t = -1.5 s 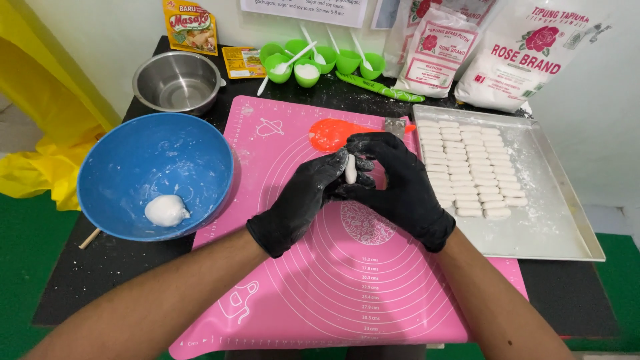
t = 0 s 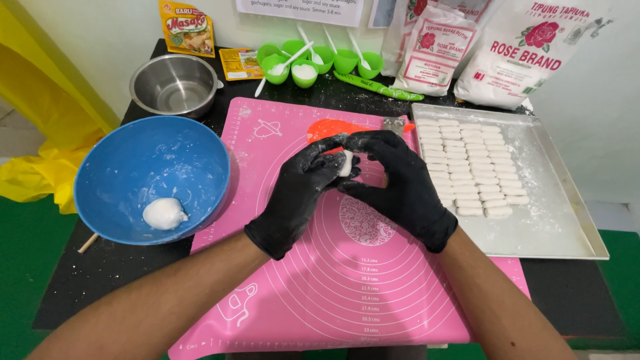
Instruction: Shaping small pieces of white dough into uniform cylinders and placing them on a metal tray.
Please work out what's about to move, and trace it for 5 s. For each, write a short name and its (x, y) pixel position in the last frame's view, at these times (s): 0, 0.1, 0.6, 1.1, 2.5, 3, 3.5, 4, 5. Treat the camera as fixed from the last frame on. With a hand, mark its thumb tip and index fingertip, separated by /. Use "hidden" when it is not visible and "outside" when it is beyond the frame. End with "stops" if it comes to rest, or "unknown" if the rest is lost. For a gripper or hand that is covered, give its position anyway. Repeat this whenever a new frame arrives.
small white dough cylinder: (346, 163) (345, 160) hidden hidden (369, 188) (338, 153) (345, 154) stops
left hand: (348, 153)/(344, 139) (347, 152)/(345, 134) (374, 170)/(394, 169) (363, 169)/(392, 167) (373, 189)/(375, 170) (339, 152)/(334, 133) (336, 151)/(337, 135) (343, 155)/(340, 140) (313, 138)/(343, 140)
right hand: (334, 183)/(351, 141) (341, 175)/(353, 135) (375, 141)/(387, 114) (369, 145)/(386, 112) (390, 134)/(400, 111) (339, 173)/(351, 143) (344, 165)/(356, 138) (346, 167)/(350, 144) (343, 169)/(349, 144)

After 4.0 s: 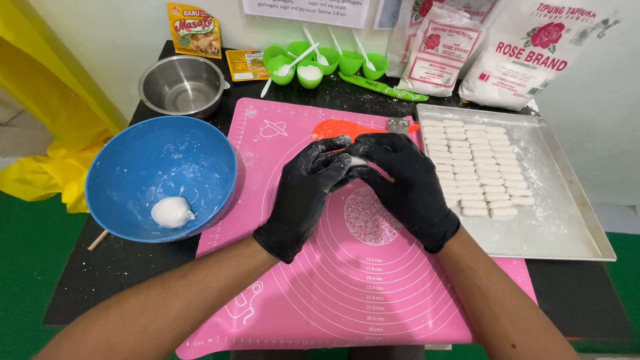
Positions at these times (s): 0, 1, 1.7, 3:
small white dough cylinder: (357, 161) (352, 160) hidden (339, 171)
left hand: (349, 156)/(346, 141) (319, 140)/(348, 142) (351, 166)/(380, 173) (319, 145)/(346, 137)
right hand: (351, 168)/(355, 145) (348, 170)/(354, 145) (339, 173)/(342, 133) (331, 182)/(339, 157)

